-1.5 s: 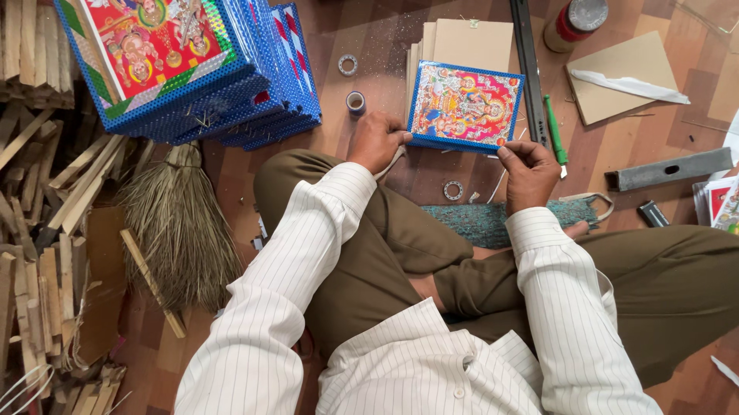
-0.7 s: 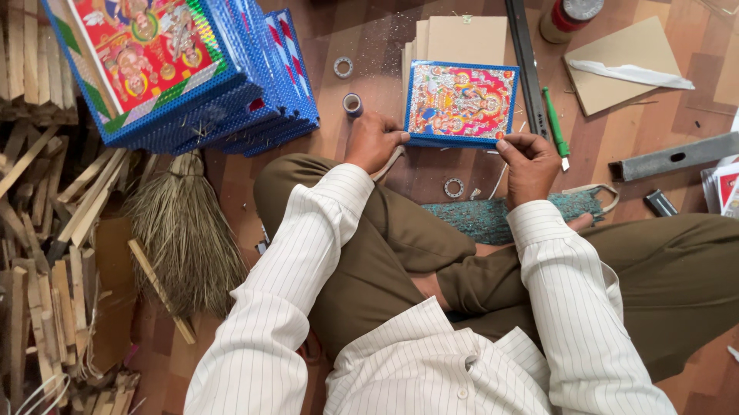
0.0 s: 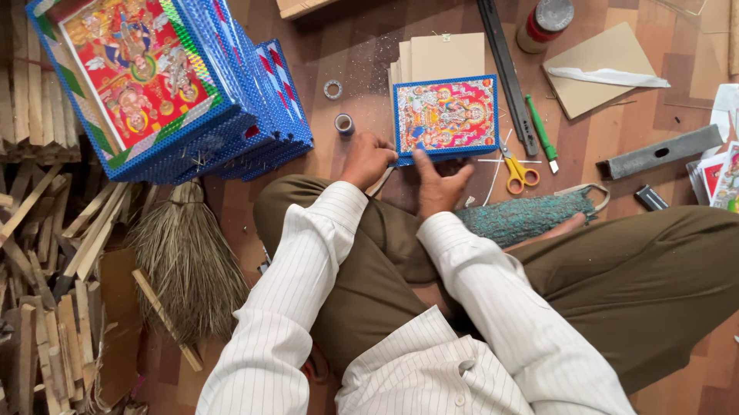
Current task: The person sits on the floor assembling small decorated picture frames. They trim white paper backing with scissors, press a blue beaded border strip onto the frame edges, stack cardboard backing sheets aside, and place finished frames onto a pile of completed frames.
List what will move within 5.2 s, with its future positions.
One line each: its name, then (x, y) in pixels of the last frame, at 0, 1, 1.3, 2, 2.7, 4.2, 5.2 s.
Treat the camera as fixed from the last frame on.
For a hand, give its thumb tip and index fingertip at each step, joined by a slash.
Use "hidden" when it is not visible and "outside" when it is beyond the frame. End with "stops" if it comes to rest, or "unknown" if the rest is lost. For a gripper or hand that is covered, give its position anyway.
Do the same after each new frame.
small blue-bordered deity picture frame: (446, 118) (463, 98) (436, 90) (436, 103) (447, 111) (434, 118) (453, 107)
left hand: (394, 155)/(393, 153) (436, 135)/(394, 101) (401, 91)/(344, 52) (393, 82)/(391, 78) (426, 87)/(402, 68) (435, 110)/(436, 96) (441, 109)/(446, 77)
right hand: (419, 150)/(457, 147) (484, 165)/(483, 147) (486, 109)/(489, 95) (483, 94)/(485, 95) (488, 90)/(488, 100) (460, 113)/(445, 94) (490, 107)/(487, 95)

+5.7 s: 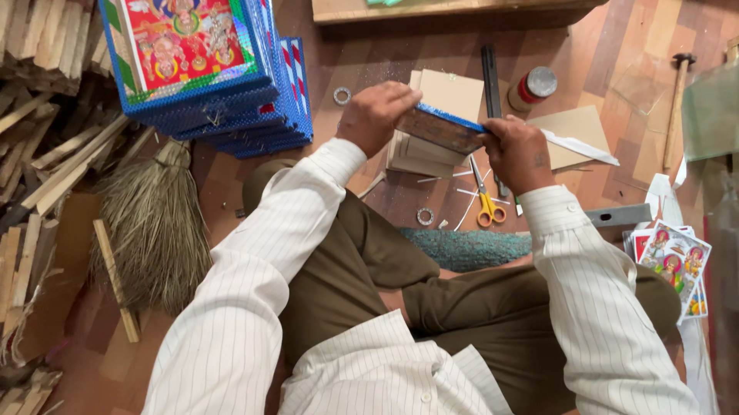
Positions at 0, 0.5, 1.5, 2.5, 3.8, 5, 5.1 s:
small blue-bordered deity picture frame: (445, 128) (438, 128) (441, 121) (460, 128) (450, 121) (468, 213) (447, 232)
roll of blue border tape: hidden hidden hidden hidden (551, 168) (535, 187) (535, 187)
left hand: (407, 108)/(417, 95) (407, 112)/(398, 104) (514, 134)/(521, 113) (552, 117)/(521, 123) (478, 137)/(498, 89) (448, 163)/(466, 153) (446, 167)/(461, 158)
right hand: (481, 136)/(485, 129) (481, 133)/(482, 122) (476, 194)/(486, 196) (514, 152)/(520, 141) (537, 166)/(547, 168) (454, 229)/(470, 214) (445, 255)/(465, 228)

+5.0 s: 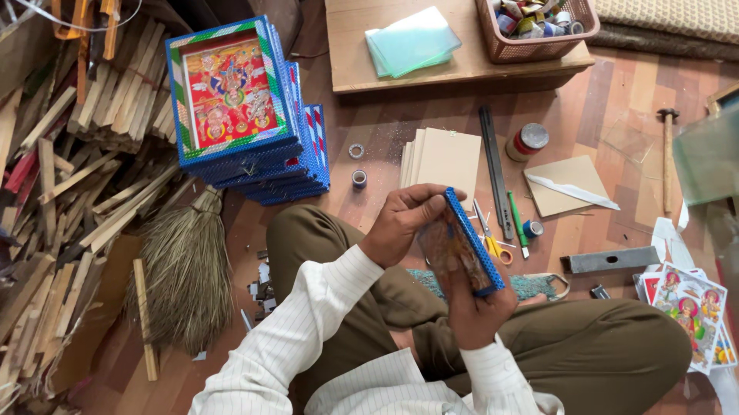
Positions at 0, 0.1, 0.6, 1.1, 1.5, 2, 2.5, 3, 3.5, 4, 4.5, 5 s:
small blue-bordered deity picture frame: (464, 246) (446, 262) (422, 302) (413, 312) (410, 315) (408, 311) (412, 301) (414, 300) (434, 263) (440, 258) (423, 224) (427, 209)
left hand: (444, 202)/(459, 194) (442, 205)/(456, 199) (435, 250)/(434, 237) (440, 264)/(438, 250) (439, 268)/(437, 253) (435, 264)/(435, 255) (424, 263)/(424, 265) (419, 249)/(428, 245) (395, 233)/(399, 237) (385, 207)/(421, 212) (357, 196)/(430, 181) (383, 208)/(420, 188)
right hand: (452, 260)/(466, 247) (443, 282)/(461, 259) (461, 255)/(447, 247) (461, 267)/(454, 258) (463, 261)/(451, 259) (458, 264)/(450, 260) (427, 308)/(428, 288) (429, 307)/(430, 288) (480, 256)/(493, 230) (505, 229)/(490, 234) (464, 251)/(449, 238) (364, 267)/(391, 200)

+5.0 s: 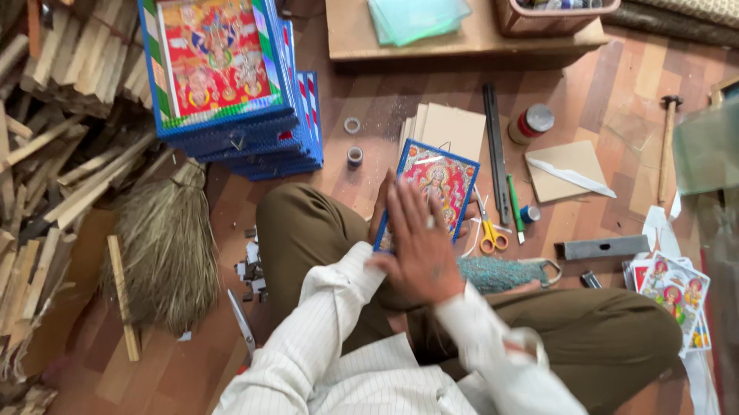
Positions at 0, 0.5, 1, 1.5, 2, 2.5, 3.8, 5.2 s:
small blue-bordered deity picture frame: (432, 194) (423, 193) (413, 202) (414, 182) (448, 136) (398, 38) (567, 107) (567, 107)
tan cardboard backing sheet: (566, 172) (566, 172) (566, 172) (566, 172) (566, 172) (566, 172) (566, 172) (499, 122)
left hand: (388, 192)/(426, 171) (359, 203)/(409, 172) (387, 173)/(424, 163) (350, 152)/(408, 149) (399, 141)/(404, 153) (366, 119)/(383, 128) (378, 115)/(385, 125) (411, 140)/(409, 140)
right hand: (365, 255)/(397, 185) (378, 177)/(414, 143) (413, 148)/(455, 127) (440, 214)/(420, 218) (449, 183)/(431, 188) (410, 54)/(400, 58) (583, 136)/(609, 138) (514, 156)/(522, 158)

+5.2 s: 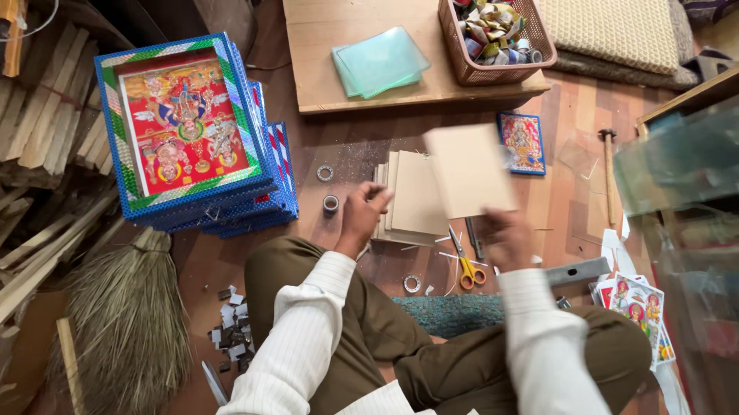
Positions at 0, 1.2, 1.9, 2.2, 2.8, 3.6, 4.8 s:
yellow-handled scissors: (464, 263) (464, 263) (464, 263) (464, 263) (464, 263) (460, 251) (530, 216)
tan cardboard backing sheet: (469, 169) (412, 184) (411, 178) stops
white-bordered print of three deities: (636, 309) (636, 309) (636, 319) (662, 336) (452, 198) (401, 211) (404, 210)
left hand: (388, 191)/(385, 189) (409, 195)/(402, 188) (409, 217)/(400, 203) (413, 220)/(407, 210) (414, 252)/(431, 252) (399, 247)/(397, 247) (415, 247)/(416, 249)
right hand: (487, 202)/(494, 203) (403, 194)/(413, 172) (620, 358)/(637, 337) (685, 361)/(683, 358) (447, 243)/(452, 228) (468, 270)/(471, 265) (515, 234)/(528, 226)

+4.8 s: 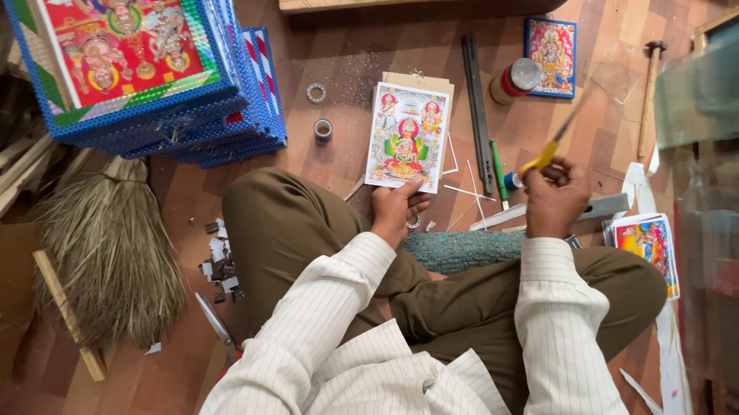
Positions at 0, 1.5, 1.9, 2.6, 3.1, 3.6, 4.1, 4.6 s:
yellow-handled scissors: (552, 145) (439, 222) (439, 223) (439, 224) (446, 214) stops
white-bordered print of three deities: (406, 137) (415, 138) (415, 138) (416, 139) (423, 145) stops
left hand: (417, 180)/(418, 182) (426, 178)/(426, 177) (426, 179)/(427, 176) (426, 179)/(427, 176) (431, 186)/(433, 186) stops
right hand: (533, 166)/(549, 156) (439, 243)/(425, 233) (436, 244)/(424, 234) (432, 246)/(425, 237) (444, 231)/(431, 227) (448, 227)/(437, 229) stops

